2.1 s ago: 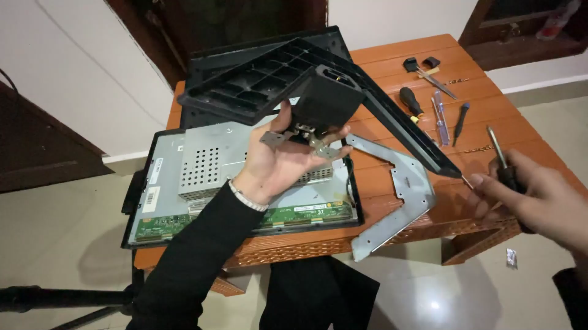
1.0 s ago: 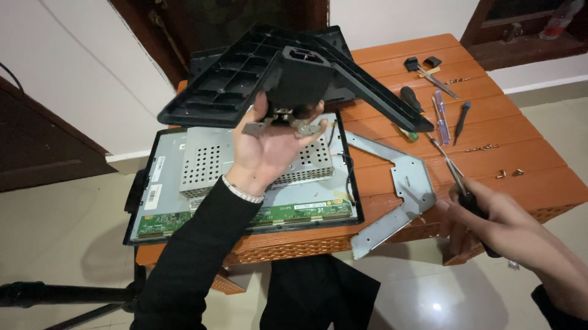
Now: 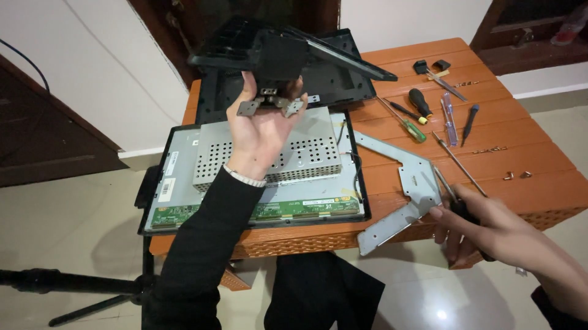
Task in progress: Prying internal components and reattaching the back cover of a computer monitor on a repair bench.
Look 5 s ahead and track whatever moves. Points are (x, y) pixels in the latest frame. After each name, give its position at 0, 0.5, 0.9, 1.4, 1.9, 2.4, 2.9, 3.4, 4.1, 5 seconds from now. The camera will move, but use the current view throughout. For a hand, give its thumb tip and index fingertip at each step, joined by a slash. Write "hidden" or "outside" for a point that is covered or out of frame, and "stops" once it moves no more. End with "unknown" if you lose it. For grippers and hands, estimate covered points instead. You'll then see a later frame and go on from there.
black V-shaped monitor stand: (278, 57) (300, 13) (286, 19) (287, 46) (292, 57) (283, 62) (273, 68) stops
V-shaped metal plate: (420, 182) (420, 182) (420, 182) (420, 182) (420, 182) (420, 182) (418, 183) (421, 183) outside (275, 35)
long black-handled screwdriver: (460, 208) (474, 197) (479, 204) (484, 205) (487, 201) (505, 199) (518, 198) (539, 204) (536, 201) (520, 196)
left hand: (245, 73)/(280, 66) (257, 26)/(255, 6) (289, 20)/outside (278, 42)/(245, 23) (285, 41)/(253, 37) (337, 17)/(316, 18) (402, 244)/(374, 218) (411, 225)/(384, 213) (359, 5)/(362, 43) (240, 32)/(243, 40)
right hand: (431, 211)/(441, 228) (443, 195)/(455, 213) (448, 202)/(457, 218) (456, 203)/(462, 223) (460, 201)/(472, 217) (471, 195)/(485, 211) (486, 197)/(502, 209) (505, 199)/(519, 208) (503, 198)/(516, 207) (491, 193)/(504, 202)

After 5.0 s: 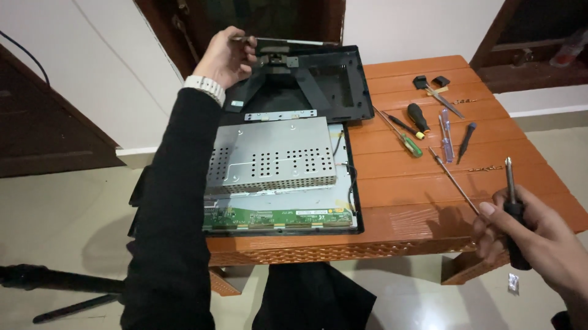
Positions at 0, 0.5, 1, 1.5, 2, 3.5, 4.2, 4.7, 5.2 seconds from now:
V-shaped metal plate: (280, 40) (261, 62) (255, 71) stops
long black-handled screwdriver: (514, 210) (515, 215) (484, 201) (370, 195) (369, 205) (444, 198) (471, 196) (461, 193) (450, 190)
opened monitor panel: (255, 176) (255, 176) (255, 176) (253, 180) (256, 185) (313, 194) (319, 198) (283, 187) (313, 197)
left hand: (246, 35)/(249, 43) (226, 45)/(247, 62) (212, 123)/(204, 106) (211, 201)/(210, 116) (210, 203)/(221, 131) (269, 223)/(264, 148) (242, 233)/(228, 138) (241, 227)/(226, 139) (242, 236)/(227, 146)
right hand: (485, 206)/(497, 215) (486, 210)/(498, 219) (453, 199)/(468, 206) (352, 200)/(374, 204) (360, 213)/(374, 217) (434, 207)/(447, 199) (460, 202)/(469, 201) unknown

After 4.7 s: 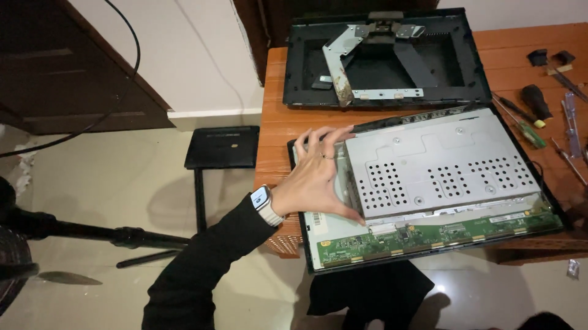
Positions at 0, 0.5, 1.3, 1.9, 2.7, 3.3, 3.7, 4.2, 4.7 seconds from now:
long black-handled screwdriver: (578, 191) (571, 189) (586, 158) outside (582, 202) (576, 191) (566, 163) (575, 171) (577, 210)
opened monitor panel: (423, 187) (423, 190) (429, 190) (428, 190) (414, 193) (400, 197) (398, 198) (396, 205) (386, 211)
left hand: (364, 223)/(350, 126) (361, 230)/(349, 134) (358, 205)/(348, 129) (325, 187)/(284, 158) (315, 171)/(280, 148) (307, 157)/(277, 130) (301, 190)/(266, 174) (291, 176)/(262, 160) (298, 141)/(261, 124)

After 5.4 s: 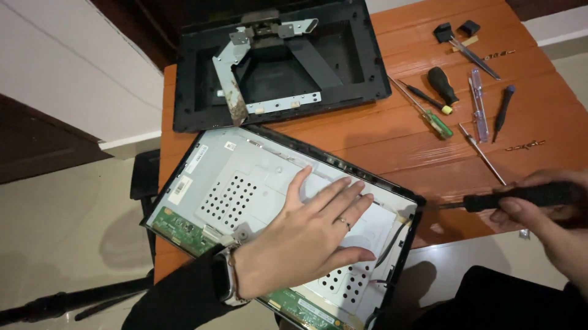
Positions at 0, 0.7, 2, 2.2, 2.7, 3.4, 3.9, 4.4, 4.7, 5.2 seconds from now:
long black-handled screwdriver: (501, 199) (473, 202) (465, 200) (465, 200) (466, 198) (462, 197) (460, 194) (465, 185) (465, 185) (463, 198)
right hand: (502, 198)/(513, 185) (480, 192)/(498, 186) (467, 192)/(489, 177) (467, 191)/(489, 175) (463, 194)/(487, 176) (455, 191)/(478, 179) (464, 193)/(470, 171) (470, 169)/(470, 177) (474, 171)/(481, 171) (467, 191)/(455, 192)

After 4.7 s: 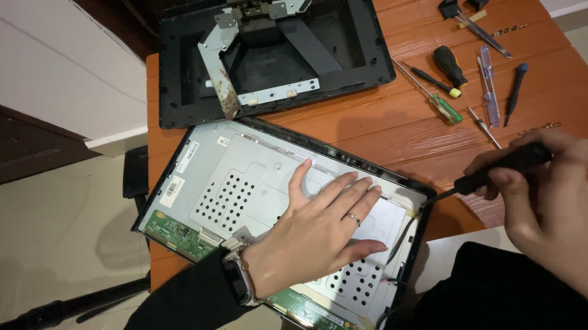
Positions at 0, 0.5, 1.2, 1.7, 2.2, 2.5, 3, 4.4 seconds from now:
long black-handled screwdriver: (482, 177) (480, 190) (483, 188) (483, 187) (482, 188) (481, 188) (481, 191) (454, 202)
right hand: (493, 161)/(500, 161) (485, 183)/(470, 183) (496, 181)/(481, 176) (497, 176)/(482, 172) (495, 177)/(482, 173) (495, 179)/(481, 175) (485, 185)/(477, 181) (466, 207)/(444, 187)

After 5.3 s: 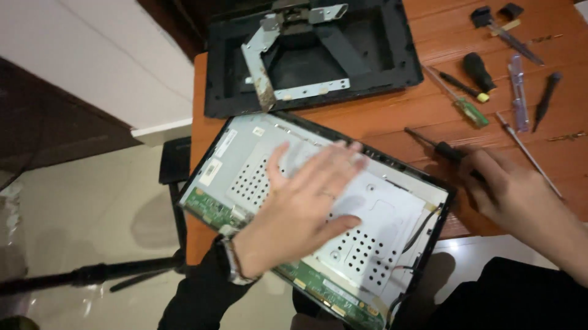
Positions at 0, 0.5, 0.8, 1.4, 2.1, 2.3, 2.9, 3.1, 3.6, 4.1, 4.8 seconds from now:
black V-shaped monitor stand: (298, 30) (298, 30) (298, 30) (298, 30) (298, 30) (298, 30) (307, 26) (310, 22) (311, 20) outside hidden
V-shaped metal plate: (263, 39) (263, 39) (263, 39) (263, 39) (263, 39) (263, 39) (263, 39) (331, 15) (329, 10) outside hidden
long black-handled screwdriver: (450, 153) (442, 147) (451, 139) (459, 122) stops
left hand: (359, 218)/(363, 158) (166, 205)/(168, 183) (173, 210)/(168, 188) (168, 211)/(176, 192) (147, 204)/(153, 179) (167, 179)/(163, 150) (287, 25)/outside (300, 20)/outside (284, 11)/(297, 2) outside unknown
right hand: (470, 180)/(471, 171) (460, 165)/(469, 167) (458, 150)/(461, 136) (433, 168)/(444, 142) (445, 165)/(460, 147) (466, 158)/(479, 139) (506, 196)/(513, 164) (518, 216)/(520, 183) (523, 236)/(526, 200) (534, 241)/(537, 204) (522, 250)/(521, 222)

